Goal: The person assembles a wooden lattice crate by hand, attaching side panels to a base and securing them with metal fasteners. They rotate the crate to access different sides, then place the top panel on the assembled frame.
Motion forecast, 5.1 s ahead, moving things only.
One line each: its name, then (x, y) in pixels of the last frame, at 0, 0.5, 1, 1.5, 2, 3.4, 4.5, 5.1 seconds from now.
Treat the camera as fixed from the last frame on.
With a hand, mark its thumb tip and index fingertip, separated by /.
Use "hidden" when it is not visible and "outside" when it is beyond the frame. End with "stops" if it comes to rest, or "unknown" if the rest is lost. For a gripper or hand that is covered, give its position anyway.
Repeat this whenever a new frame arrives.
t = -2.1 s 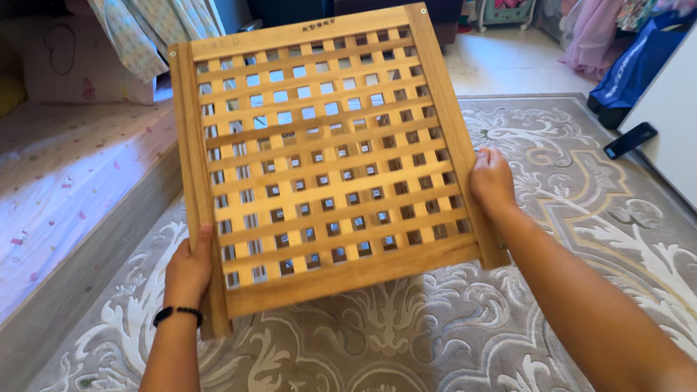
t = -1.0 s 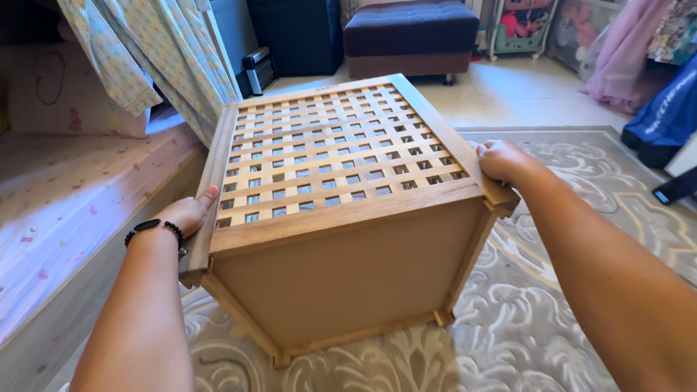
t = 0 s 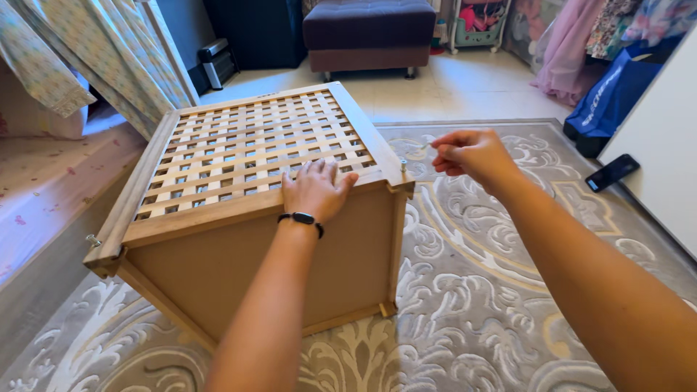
wooden lattice crate: (261, 212) (265, 210) (265, 183) (263, 168) (264, 165) (256, 160) (257, 161) (258, 166)
small metal hex key: (428, 145) (413, 155) (416, 161) (415, 155) (415, 155) (426, 156) (411, 154) (403, 169)
silver metal screw: (403, 164) (408, 169) (412, 175) (411, 169) (413, 170) (414, 167) (414, 173) (402, 177)
left hand: (351, 176)/(333, 162) (356, 174)/(338, 162) (359, 187)/(342, 168) (356, 183)/(337, 165) (357, 183)/(337, 166) (355, 191)/(341, 165) (346, 214)/(338, 165) (320, 196)/(341, 167)
right hand: (445, 148)/(436, 146) (428, 155)/(419, 152) (434, 159)/(424, 160) (442, 154)/(416, 154) (451, 164)/(416, 151) (453, 156)/(446, 154) (407, 137)/(410, 148) (426, 183)/(419, 181)

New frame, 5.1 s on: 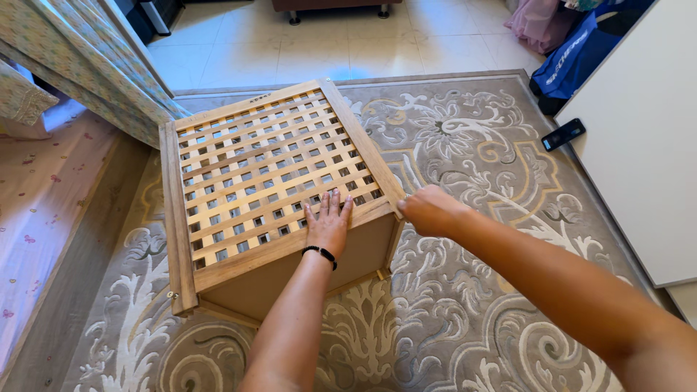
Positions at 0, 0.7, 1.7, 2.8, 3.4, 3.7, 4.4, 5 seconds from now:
small metal hex key: (401, 204) (414, 187) (419, 191) (417, 204) (416, 186) (417, 204) (421, 194) (409, 189)
silver metal screw: (400, 208) (408, 201) stops
left hand: (335, 222)/(349, 195) (338, 222)/(349, 197) (345, 220)/(352, 196) (344, 219)/(353, 195) (368, 239)/(352, 197) (372, 225)/(352, 195) stops
right hand: (418, 217)/(413, 213) (418, 178)/(420, 176) (444, 188)/(440, 190) (431, 222)/(428, 215) (416, 177)/(423, 176) (435, 219)/(434, 214) (445, 192)/(443, 192) (401, 178)/(404, 175)

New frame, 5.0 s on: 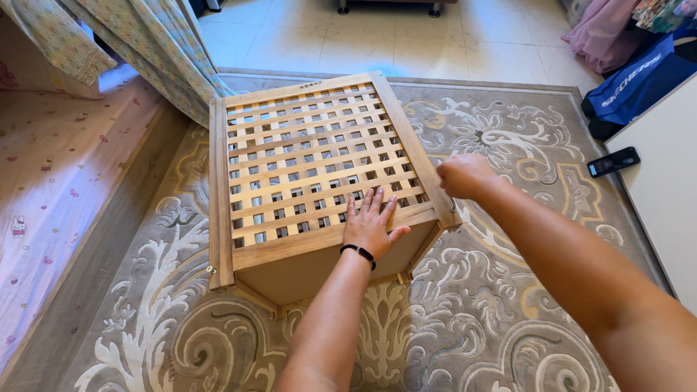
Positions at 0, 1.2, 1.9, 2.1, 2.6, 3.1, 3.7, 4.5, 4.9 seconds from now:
small metal hex key: (450, 197) (452, 212) (383, 217) (362, 218) (309, 221) (221, 257) (219, 254) (222, 255) (226, 251)
silver metal screw: (210, 269) (210, 269) (210, 269) (214, 266) (220, 259) (206, 275) stops
left hand: (407, 228)/(392, 195) (408, 228)/(393, 195) (357, 227)/(353, 210) (272, 234)/(268, 219) (235, 255)/(237, 250) stops
right hand: (443, 185)/(447, 183) (475, 232)/(464, 226) (459, 215)/(465, 222) (458, 213)/(468, 217) (323, 225)/(322, 218) (230, 253)/(229, 250) (244, 253)/(234, 251) (230, 254)/(243, 264) (240, 249)/(246, 256)

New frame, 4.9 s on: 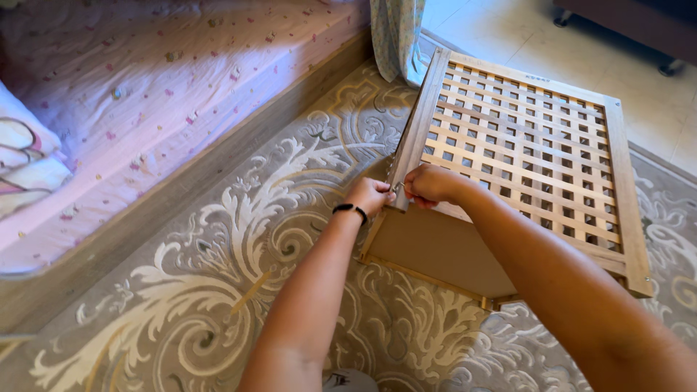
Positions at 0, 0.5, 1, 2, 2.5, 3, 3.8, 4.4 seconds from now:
wooden lattice crate: (512, 180) (509, 179) (519, 184) (486, 236) (484, 231) (489, 236) stops
silver metal screw: (392, 193) hidden hidden (384, 210) (381, 209) hidden hidden (385, 209)
left hand: (394, 197)/(391, 193) (394, 203)/(393, 202) (393, 197)/(391, 191) (392, 198)/(393, 173) (392, 196)/(398, 177) (389, 198)/(398, 181) (388, 196)/(397, 181) (388, 198)/(392, 178)
right hand: (411, 191)/(412, 200) (409, 213)/(404, 193) (378, 182)/(380, 173) (407, 173)/(413, 171) (383, 183)/(380, 172) (404, 208)/(403, 202) (391, 205)/(389, 196) (416, 213)/(416, 204)

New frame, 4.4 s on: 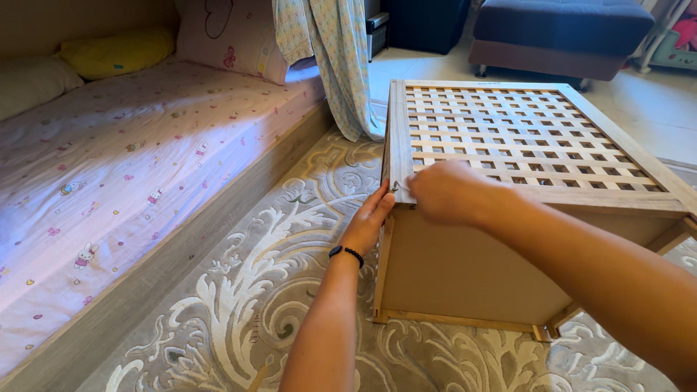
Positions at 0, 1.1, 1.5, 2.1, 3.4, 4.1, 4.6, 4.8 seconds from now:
wooden lattice crate: (521, 204) (516, 205) (521, 203) (530, 201) (492, 203) (542, 269) (547, 269) (558, 282)
small metal hex key: (401, 184) (383, 188) hidden hidden hidden hidden hidden hidden
silver metal screw: (394, 188) (390, 192) hidden hidden hidden outside outside hidden
left hand: (389, 197)/(386, 183) (390, 197)/(391, 184) (390, 193)/(395, 188) (385, 196)/(392, 196) (391, 177)/(360, 177) (386, 334)/(360, 282) (393, 319)/(369, 265) (403, 277)/(372, 239)
right hand: (427, 200)/(423, 192) (373, 180)/(374, 178) (379, 178)/(373, 176) (358, 163)/(353, 155) (621, 198)/(663, 208) outside outside outside

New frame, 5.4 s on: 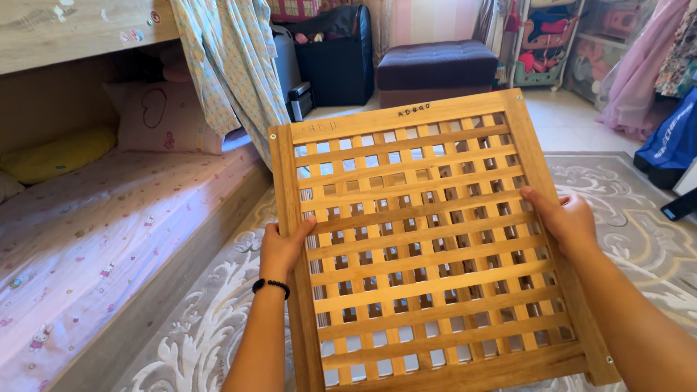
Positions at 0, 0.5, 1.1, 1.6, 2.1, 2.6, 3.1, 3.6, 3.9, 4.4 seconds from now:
wooden lattice crate: (430, 250) (394, 237) (346, 232) (358, 227) (356, 224) (386, 245) (439, 255) (437, 268) (433, 259) (421, 246)
left hand: (311, 222)/(289, 229) (279, 265)/(264, 271) (114, 250)/(181, 233) (229, 334)/(229, 330) (337, 331)/(304, 316) (488, 300)/(425, 281) (552, 333)/(539, 336) (428, 235)/(431, 216) (320, 217)/(308, 215) (306, 230)/(302, 231)
right hand: (525, 191)/(550, 206) (492, 162)/(521, 170) (443, 139)/(463, 146) (458, 135)/(469, 144) (453, 139)/(470, 153) (516, 131)/(490, 153) (571, 170)/(543, 181) (569, 183)/(570, 208) (536, 242)/(571, 234) (539, 227)/(555, 205)

